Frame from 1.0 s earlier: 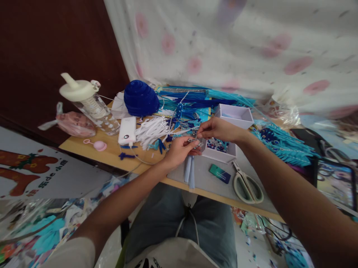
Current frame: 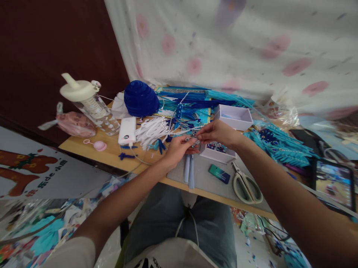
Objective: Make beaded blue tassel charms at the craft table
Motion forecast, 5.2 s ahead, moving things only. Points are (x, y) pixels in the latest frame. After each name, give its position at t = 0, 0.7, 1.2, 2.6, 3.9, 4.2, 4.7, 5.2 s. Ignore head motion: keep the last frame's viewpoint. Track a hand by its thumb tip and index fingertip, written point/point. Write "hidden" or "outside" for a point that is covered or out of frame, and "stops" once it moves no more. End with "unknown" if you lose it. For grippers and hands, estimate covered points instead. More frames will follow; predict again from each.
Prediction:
left hand: (196, 139)/(197, 141) (192, 139)/(193, 142) (193, 138)/(195, 141) (188, 132)/(192, 141) (198, 144)/(199, 146) (197, 145)/(199, 146) (196, 138)/(197, 138) (197, 143)/(197, 138)
right hand: (195, 140)/(196, 137) (211, 119)/(208, 114) (193, 140)/(194, 142) (193, 142)/(197, 145) (192, 137)/(191, 136) (188, 136)/(190, 137) (188, 123)/(195, 122) (190, 122)/(194, 122)

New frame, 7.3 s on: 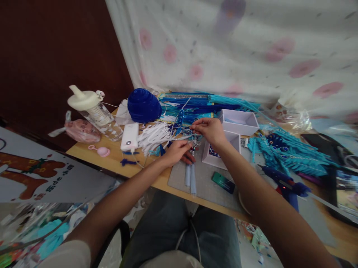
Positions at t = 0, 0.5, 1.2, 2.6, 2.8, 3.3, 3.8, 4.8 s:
left hand: (196, 143)/(196, 149) (194, 143)/(194, 147) (192, 141)/(193, 144) (193, 140)/(193, 145) (193, 141)/(192, 145) (193, 140)/(190, 144) (194, 140)/(191, 144) (194, 148)/(198, 148)
right hand: (187, 125)/(193, 125) (188, 126)/(195, 126) (206, 147)/(203, 145) (191, 175)/(186, 166) (206, 145)/(200, 141) (200, 132)/(195, 133) unknown

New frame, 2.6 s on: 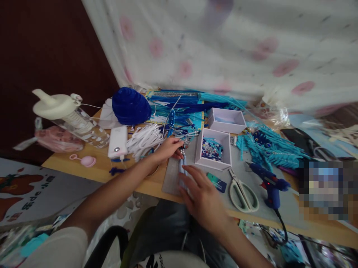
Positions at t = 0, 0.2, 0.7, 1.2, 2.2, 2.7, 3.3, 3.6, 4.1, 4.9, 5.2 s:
beaded charm with light blue tassels: (183, 163) (183, 164) (183, 165) (184, 164) (185, 168) (196, 176) (190, 168) (188, 168) (186, 169) (182, 171) (180, 171)
left hand: (186, 142)/(186, 146) (186, 142)/(185, 147) (186, 142)/(183, 147) (187, 142)/(184, 147) (187, 149)/(191, 149) (184, 159)/(183, 154) (186, 163)/(181, 155) (186, 164)/(189, 160) (188, 169)/(189, 162) (179, 142)/(183, 142) (164, 125)/(168, 127)
right hand: (186, 181)/(180, 172) (200, 150)/(193, 146) (192, 133)/(187, 134) unknown

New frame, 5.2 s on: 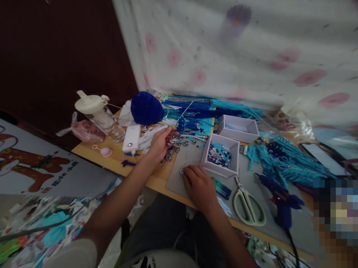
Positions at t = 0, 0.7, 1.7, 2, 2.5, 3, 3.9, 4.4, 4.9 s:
beaded charm with light blue tassels: (184, 173) (183, 173) (187, 177) (199, 184) (200, 186) (202, 187) (201, 186) (206, 190) (209, 192)
left hand: (173, 127)/(176, 130) (185, 159)/(184, 164) (164, 168)/(169, 168) (165, 170)/(168, 171) (161, 168)/(167, 168) (181, 188)/(180, 179) (182, 177)/(186, 168) (191, 183)/(194, 175) (193, 184)/(196, 175)
right hand: (184, 174)/(182, 172) (187, 177)/(181, 170) (199, 186)/(188, 171) (208, 194)/(208, 182) (211, 199)/(210, 190) (222, 192)/(218, 185) (210, 196)/(209, 190) (219, 198)/(219, 195) (224, 197)/(222, 198)

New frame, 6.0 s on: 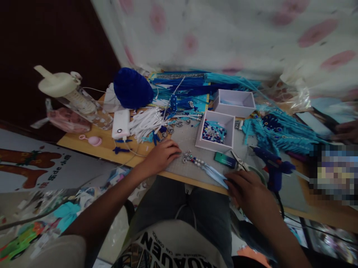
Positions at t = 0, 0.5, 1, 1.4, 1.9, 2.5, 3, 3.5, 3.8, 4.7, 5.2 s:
beaded charm with light blue tassels: (206, 168) (206, 168) (206, 167) (206, 168) (194, 160) (207, 168) stops
left hand: (180, 155)/(182, 153) (181, 151)/(182, 153) (189, 151)/(188, 151) (179, 150)/(179, 152) (178, 147)/(179, 149) (180, 176)/(172, 172) (183, 187)/(173, 182) (183, 190)/(173, 186) (181, 190)/(174, 187) (184, 211)/(173, 205) (186, 208)/(179, 212)
right hand: (228, 180)/(226, 179) (231, 181)/(228, 179) (229, 178)/(223, 177) (236, 179)/(230, 173) (197, 169)/(194, 164) (185, 194)/(181, 179) (182, 193)/(184, 192) (182, 196)/(183, 195) (181, 193)/(183, 198) (194, 212)/(195, 211) (193, 201)/(195, 206)

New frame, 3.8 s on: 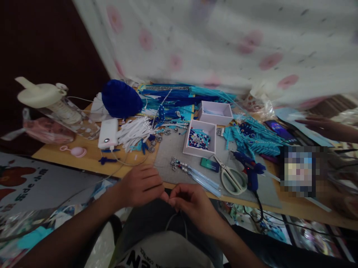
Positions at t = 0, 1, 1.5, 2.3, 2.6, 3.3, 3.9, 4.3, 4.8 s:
left hand: (167, 196)/(160, 194) (172, 218)/(161, 214) (175, 217)/(168, 222) (174, 213)/(172, 216) (174, 212)/(175, 216) (167, 162)/(169, 159) (166, 152)/(168, 153) (172, 173)/(176, 171) (176, 168)/(178, 163)
right hand: (167, 200)/(170, 204) (182, 219)/(184, 218) (182, 207)/(183, 213) (179, 202)/(179, 211) (183, 200)/(179, 204) (203, 180)/(200, 175) (204, 176)/(202, 173) (205, 174)/(201, 171) (200, 182)/(199, 176)

